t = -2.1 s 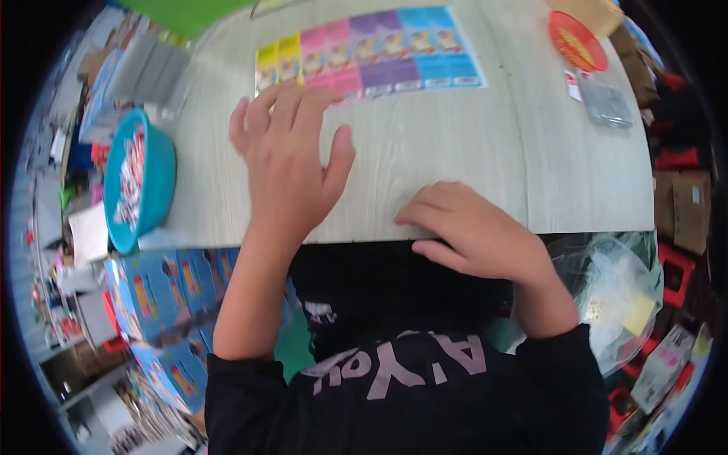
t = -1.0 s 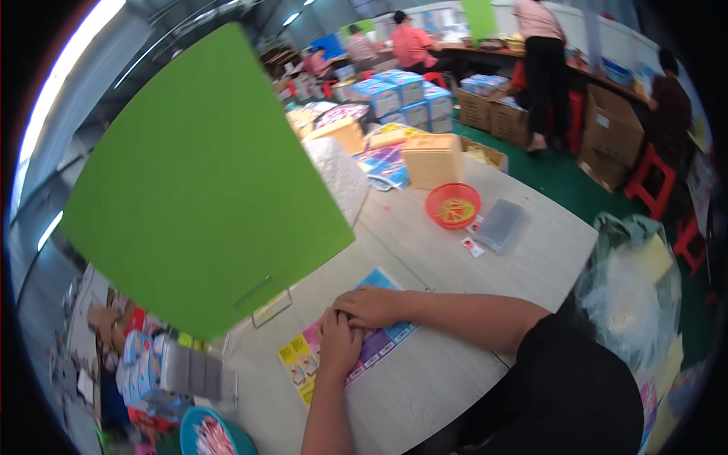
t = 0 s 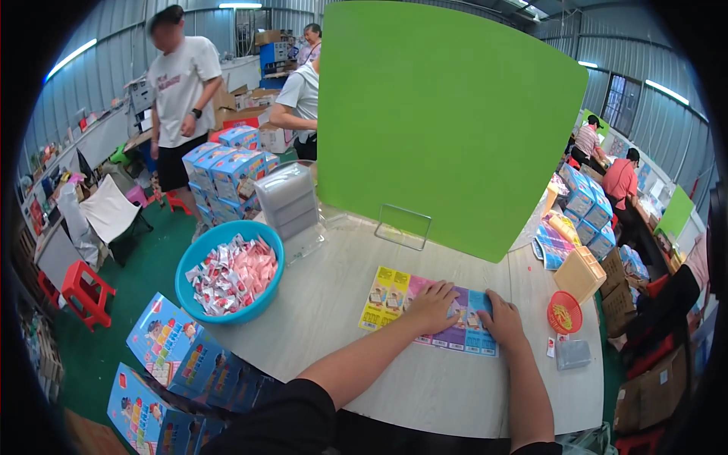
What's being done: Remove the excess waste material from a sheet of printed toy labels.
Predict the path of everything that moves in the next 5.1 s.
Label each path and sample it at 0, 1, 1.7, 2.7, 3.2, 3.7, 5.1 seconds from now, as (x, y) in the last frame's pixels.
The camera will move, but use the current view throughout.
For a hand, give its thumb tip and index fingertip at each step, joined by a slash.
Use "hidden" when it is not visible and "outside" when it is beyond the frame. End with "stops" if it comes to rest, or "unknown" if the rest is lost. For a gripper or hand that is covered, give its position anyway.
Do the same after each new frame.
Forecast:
colorful label sheet with yellow backing: (432, 313) (432, 346) (430, 351) (426, 351) (424, 349) (424, 344) (449, 323)
left hand: (458, 317)/(455, 294) (482, 325)/(482, 295) (474, 327)/(476, 293) (405, 355)/(401, 318) (375, 376)/(367, 337) (361, 377)/(357, 344) (428, 301)/(426, 288)
right hand: (480, 314)/(489, 293) (477, 314)/(473, 300) (473, 313)/(475, 291) (469, 311)/(472, 289) (465, 309)/(468, 289) (470, 308)/(473, 289) (491, 306)/(500, 293)

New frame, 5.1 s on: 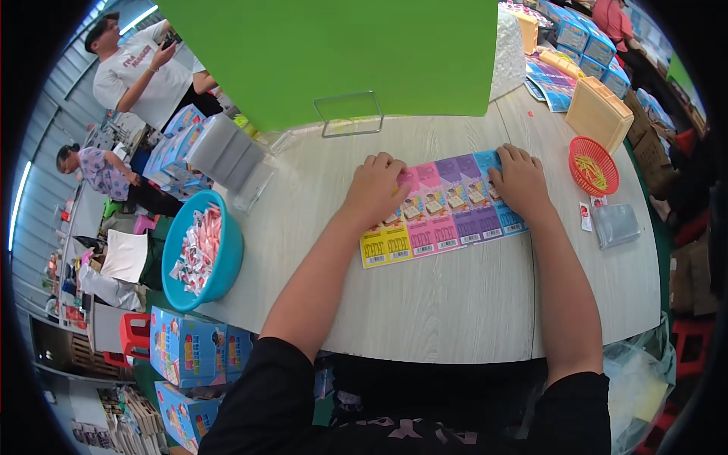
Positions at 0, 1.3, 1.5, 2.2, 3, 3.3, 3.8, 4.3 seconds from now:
colorful label sheet with yellow backing: (444, 205) (447, 207) (441, 184) (435, 148) (433, 219) (439, 204) (435, 257) (445, 283)
left hand: (408, 185)/(402, 171) (420, 185)/(414, 152) (403, 160)/(404, 147) (405, 176)/(409, 174) (401, 171)/(399, 164) (395, 177)/(393, 162) (378, 287)/(381, 270) (434, 286)/(436, 260)
right hand: (494, 170)/(501, 150) (491, 168)/(504, 152) (501, 153)/(507, 141) (501, 170)/(497, 168) (495, 180)/(493, 168) (503, 160)/(500, 152) (512, 319)/(512, 312) (479, 247)/(482, 236)

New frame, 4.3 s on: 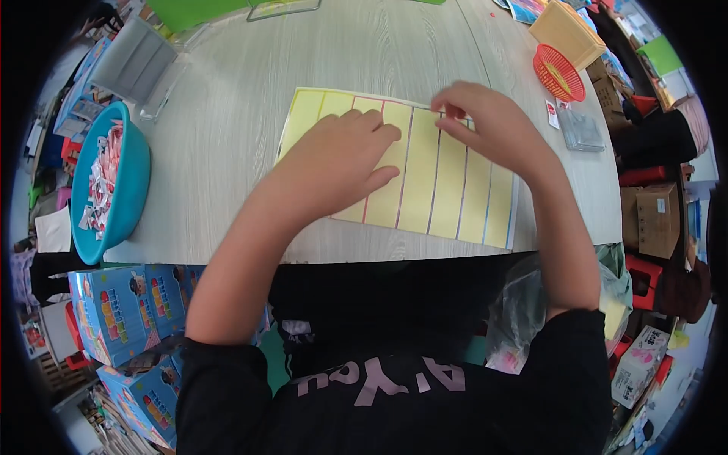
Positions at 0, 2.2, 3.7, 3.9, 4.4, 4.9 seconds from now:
colorful label sheet with yellow backing: (400, 164) (396, 173) (394, 149) (400, 146) (406, 155) (394, 172)
left hand: (387, 168)/(387, 137) (398, 160)/(401, 135) (394, 137)/(415, 110) (400, 136)/(417, 109) (411, 110)/(408, 99) (422, 94)/(422, 93)
right hand: (441, 122)/(443, 111) (418, 120)/(423, 112) (437, 98)/(440, 91) (436, 106)/(433, 91) (443, 123)/(445, 100) (439, 143)/(437, 136)

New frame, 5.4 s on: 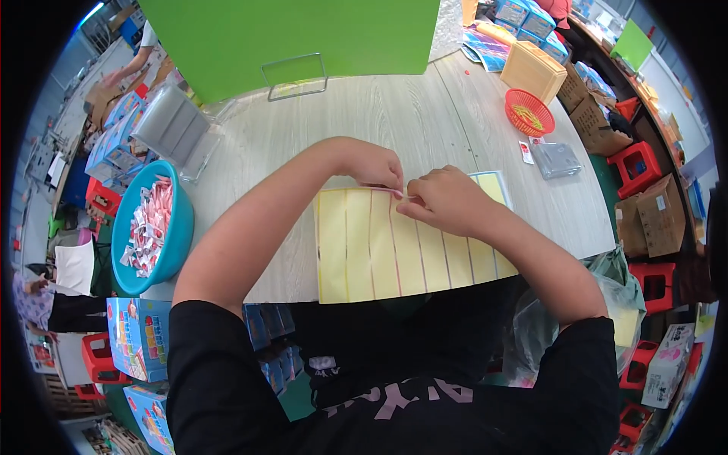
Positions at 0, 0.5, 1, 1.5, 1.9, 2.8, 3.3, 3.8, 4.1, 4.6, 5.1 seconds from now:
colorful label sheet with yellow backing: (412, 239) (414, 237) (410, 216) (410, 210) (408, 210) (443, 222) (410, 208) (389, 210) (383, 214) stops
white lattice of waste trim: (400, 197) (405, 213) (435, 249) (458, 258) (482, 256) (483, 285) (468, 266) (458, 257) (453, 263) (456, 262) (462, 258)
left hand: (395, 192)/(391, 197) (395, 194)/(399, 199) (380, 182)/(395, 183) (378, 181)/(389, 176) (374, 183)/(394, 179) (487, 220)/(492, 189) (452, 195)/(455, 161) (425, 186)/(431, 153) (426, 188)/(438, 161) stops
right hand: (406, 210)/(418, 204) (416, 226)/(423, 222) (445, 269)/(447, 265) (497, 289)/(498, 282) (536, 294)/(541, 288) (532, 299)/(536, 295) (521, 310)/(523, 302) (503, 321)/(508, 290) (536, 310)/(539, 291) (497, 180)/(501, 183) (542, 211)/(542, 219)

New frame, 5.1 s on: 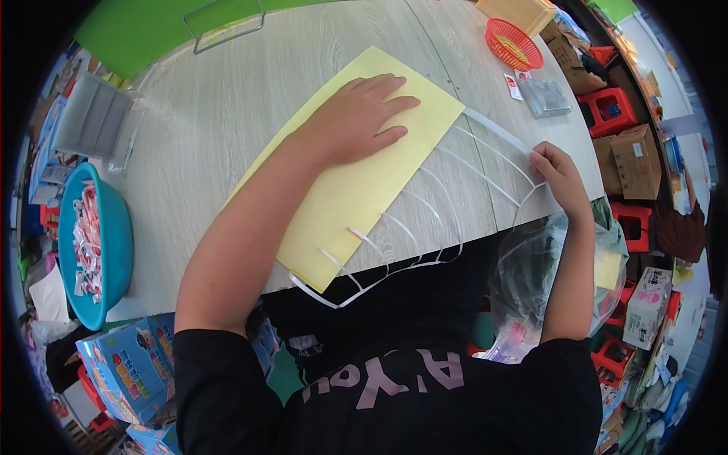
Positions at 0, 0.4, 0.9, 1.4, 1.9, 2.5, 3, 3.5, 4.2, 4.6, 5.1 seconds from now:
colorful label sheet with yellow backing: (347, 165) (343, 168) (345, 155) (342, 157) (342, 164) (344, 158) (327, 154) (333, 170) (319, 256) (326, 215) (354, 225)
white lattice of waste trim: (441, 205) (439, 212) (431, 213) (430, 214) (446, 223) (429, 213) (429, 198) (439, 186) (486, 204) (326, 130) (339, 149)
left hand: (399, 129)/(412, 102) (399, 129)/(412, 104) (387, 108)/(397, 82) (387, 108)/(397, 82) (384, 110)/(390, 82) (371, 104)/(365, 103) (345, 99)/(338, 100) (345, 278)/(354, 250) (241, 245)/(167, 139) (171, 196)/(141, 153) (235, 207)/(232, 201)
right hand: (531, 154)/(531, 163) (505, 136)/(509, 121) (374, 305)/(357, 291) (375, 292)/(369, 278) (445, 323)/(461, 315) (443, 321)/(442, 319) (468, 299)/(466, 297) (494, 282)/(486, 277) (559, 302)/(573, 296) (544, 223)/(553, 217) (405, 258)/(386, 250)

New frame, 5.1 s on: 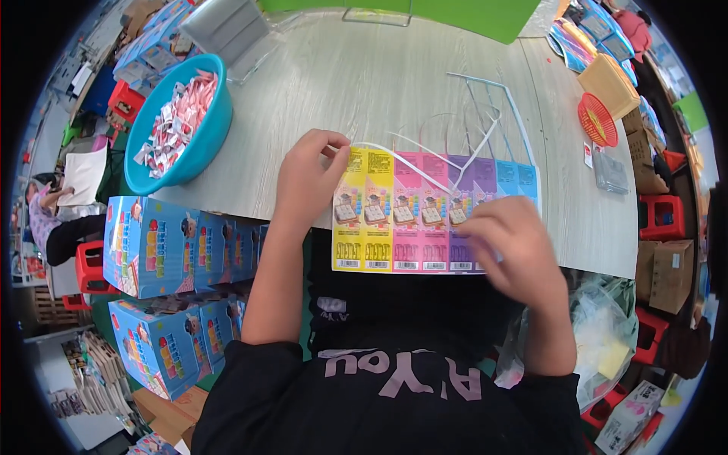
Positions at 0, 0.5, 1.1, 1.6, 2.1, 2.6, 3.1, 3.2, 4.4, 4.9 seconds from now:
white lattice of waste trim: (455, 142) (442, 142) (444, 142) (438, 153) (440, 152) (447, 151) (447, 171) (452, 176) (464, 220) (469, 234)
left hand: (345, 151)/(343, 146) (338, 165)/(337, 159) (339, 164)/(335, 161) (339, 170)/(336, 166) (344, 174)/(343, 167) (343, 176)/(346, 158) (349, 186)/(360, 180) (350, 185)/(363, 178) (412, 186)/(426, 165) (412, 187)/(423, 158)
right hand: (477, 245)/(467, 230) (353, 221)/(347, 180) (350, 212)/(348, 169) (350, 209)/(348, 175) (352, 197)/(357, 161) (361, 188)/(365, 172) (391, 228)/(391, 213) (402, 237)/(401, 222) (450, 290)/(448, 275) (461, 308)/(459, 292)

